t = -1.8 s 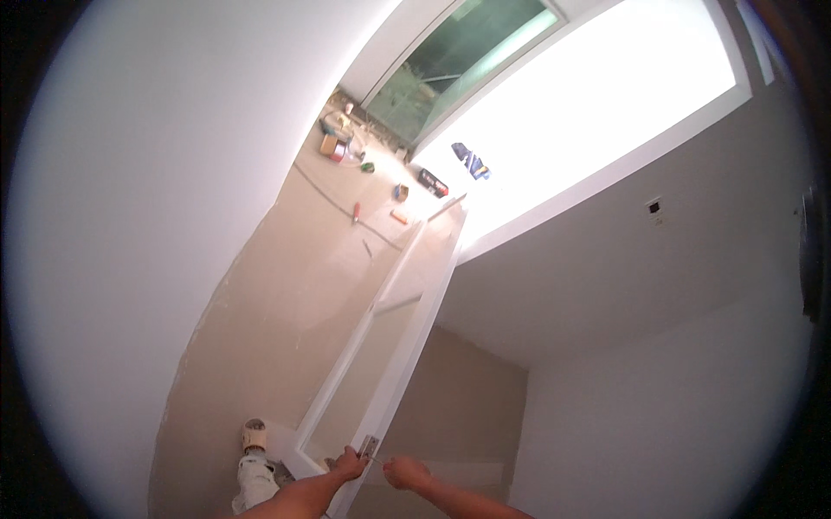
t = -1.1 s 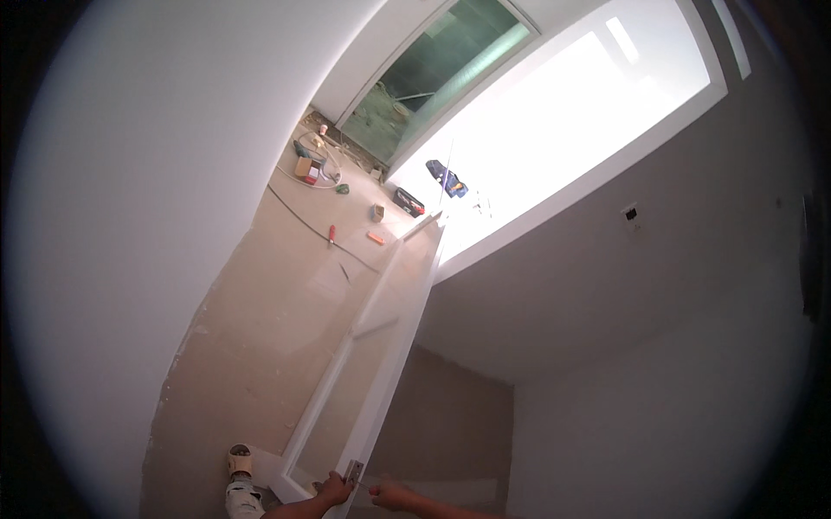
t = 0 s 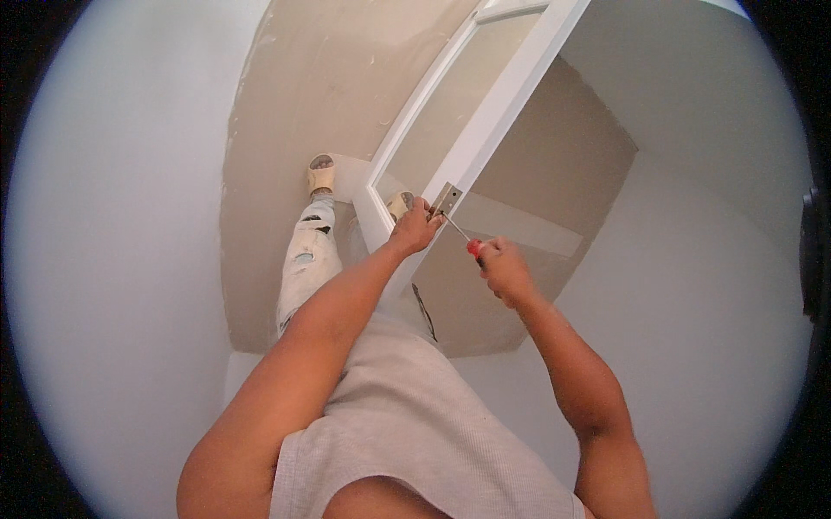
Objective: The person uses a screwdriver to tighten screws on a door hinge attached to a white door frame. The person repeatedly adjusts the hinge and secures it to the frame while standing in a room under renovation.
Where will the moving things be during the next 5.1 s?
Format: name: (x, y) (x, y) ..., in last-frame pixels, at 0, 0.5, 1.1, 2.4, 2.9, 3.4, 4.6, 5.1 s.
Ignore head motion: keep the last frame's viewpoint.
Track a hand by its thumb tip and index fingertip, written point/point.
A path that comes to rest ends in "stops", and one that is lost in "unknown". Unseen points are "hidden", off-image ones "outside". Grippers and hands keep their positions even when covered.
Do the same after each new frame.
red and black screwdriver: (473, 245) (467, 240) (474, 244) (467, 303) (459, 291) (473, 285) (480, 285) (491, 293)
left hand: (442, 220)/(424, 209) (446, 219)/(429, 210) (446, 218)/(428, 208) (434, 204)/(414, 194) (398, 204)/(391, 195) (385, 201)/(380, 199) (417, 201)/(413, 194) (453, 192)/(453, 194)
right hand: (481, 250)/(485, 249) (478, 265)/(478, 249) (478, 259)/(485, 246) (475, 305)/(469, 311) (464, 294)/(457, 299) (478, 292)/(469, 291) (482, 297)/(479, 290) (491, 305)/(487, 291)

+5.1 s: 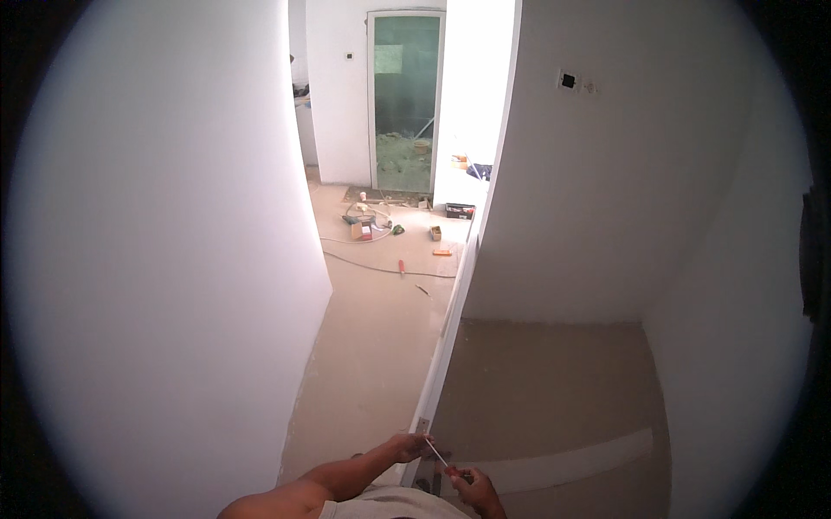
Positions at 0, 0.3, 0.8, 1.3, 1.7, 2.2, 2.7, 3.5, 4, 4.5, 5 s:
red and black screwdriver: (451, 471) (443, 474) (437, 483) (444, 477) (442, 468) (434, 456) (435, 455) (437, 450) (439, 434) (434, 436) (432, 438)
left hand: (424, 433)/(428, 436) (414, 437)/(418, 439) (412, 456)/(411, 451) (420, 448)/(427, 453) (424, 451)/(434, 452) (423, 447)/(433, 447) (425, 449)/(433, 449) (426, 449)/(434, 449) (427, 450)/(423, 443) stops
right hand: (451, 477)/(453, 474) (443, 481)/(448, 477) (433, 493)/(442, 484) (443, 493)/(452, 477) (442, 486)/(450, 467) (435, 473)/(442, 455) (437, 471)/(443, 455) (439, 464)/(444, 452) (446, 444)/(448, 437) (440, 446)/(442, 441) (437, 448)/(439, 443)

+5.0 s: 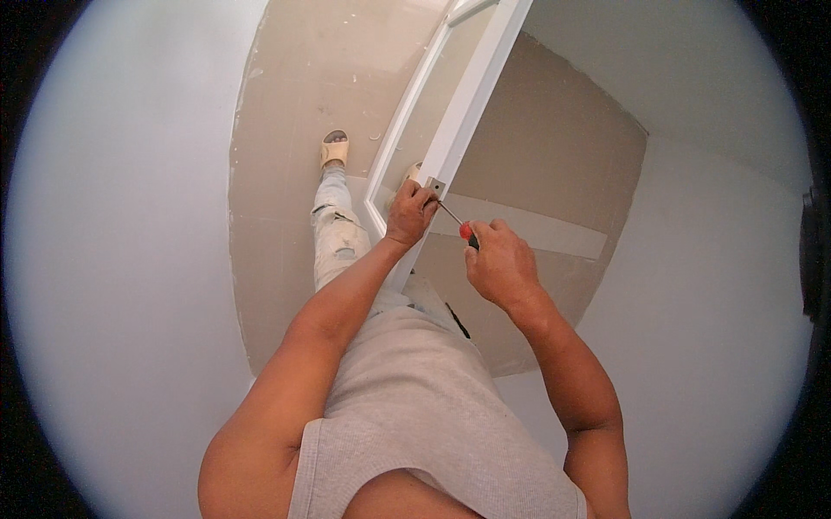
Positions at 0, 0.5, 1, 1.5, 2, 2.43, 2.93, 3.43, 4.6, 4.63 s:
red and black screwdriver: (465, 230) (467, 228) (467, 229) (469, 228) (467, 228) (467, 226) (482, 226) (485, 227) (476, 231) (480, 225)
right hand: (474, 253)/(474, 239) (475, 250)/(475, 239) (476, 252)/(476, 240) (477, 247)/(478, 234) (478, 249)/(478, 237) (479, 248)/(478, 239) (483, 239)/(491, 240) (491, 231)/(494, 234) (485, 250)/(486, 247) (486, 244)/(487, 243)

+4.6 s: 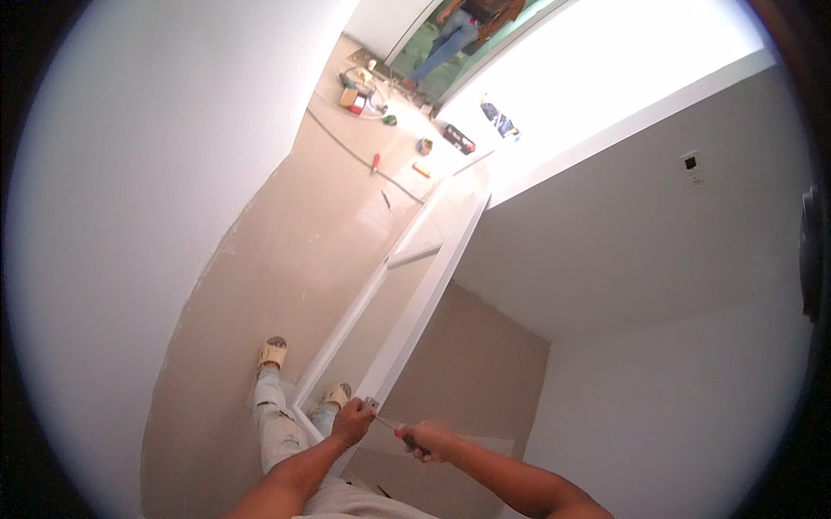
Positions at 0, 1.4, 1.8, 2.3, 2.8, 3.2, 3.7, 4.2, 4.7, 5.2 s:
red and black screwdriver: (400, 431) (395, 429) (396, 430) (391, 422) (407, 414) (395, 429) (417, 424) (405, 418) (408, 417) (402, 414)
left hand: (372, 419)/(369, 418) (373, 416)/(371, 413) (371, 416)/(370, 412) (366, 408)/(364, 403) (393, 416)/(392, 405) (370, 419)/(366, 402) (358, 401)/(363, 388) (360, 395)/(357, 392) stops
right hand: (405, 444)/(405, 444) (396, 440)/(400, 434) (400, 441)/(401, 429) (392, 438)/(394, 427) (398, 424)/(407, 414) (394, 430)/(404, 427) (425, 434)/(432, 431) (414, 426)/(422, 423) stops

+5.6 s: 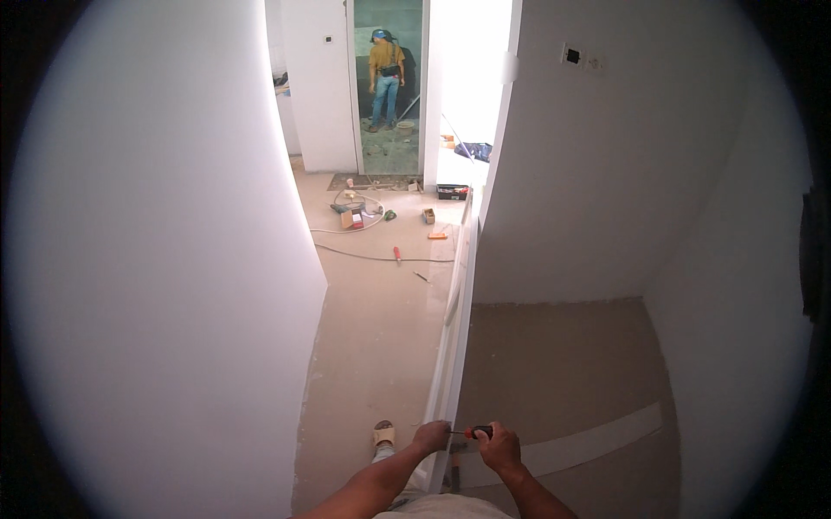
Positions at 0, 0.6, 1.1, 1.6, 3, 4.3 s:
left hand: (448, 433)/(446, 430) (446, 436)/(445, 431) (447, 438)/(446, 435) (450, 436)/(447, 435) (451, 436)/(449, 435) (467, 442)/(449, 436)
right hand: (478, 434)/(489, 434) (476, 434)/(485, 433) (474, 435)/(475, 427) (480, 433)/(469, 427) (465, 436)/(470, 438) (479, 443)/(482, 441)

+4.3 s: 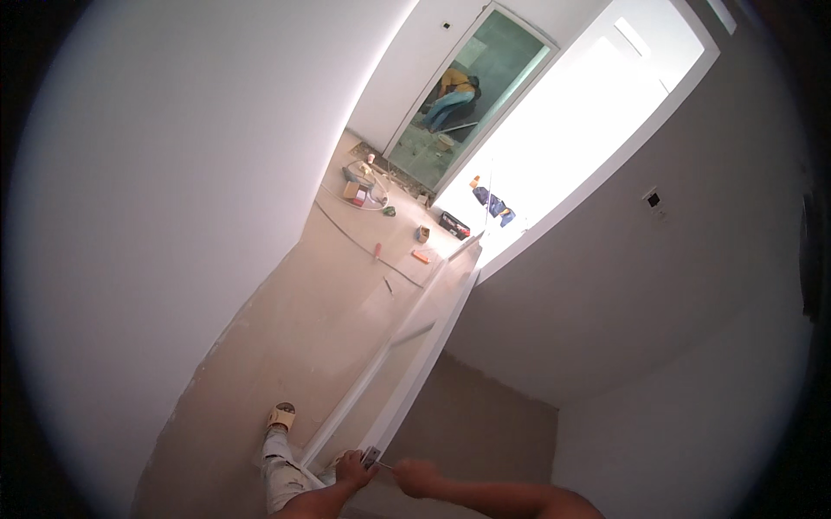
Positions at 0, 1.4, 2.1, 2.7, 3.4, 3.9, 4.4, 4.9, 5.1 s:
right hand: (399, 477)/(402, 476) (399, 484)/(402, 481) (404, 475)/(409, 476) (401, 474)/(402, 480) (414, 485)/(416, 473) (410, 489)/(413, 479) (411, 487)/(412, 475) (409, 481)/(412, 471) (406, 482)/(408, 473)

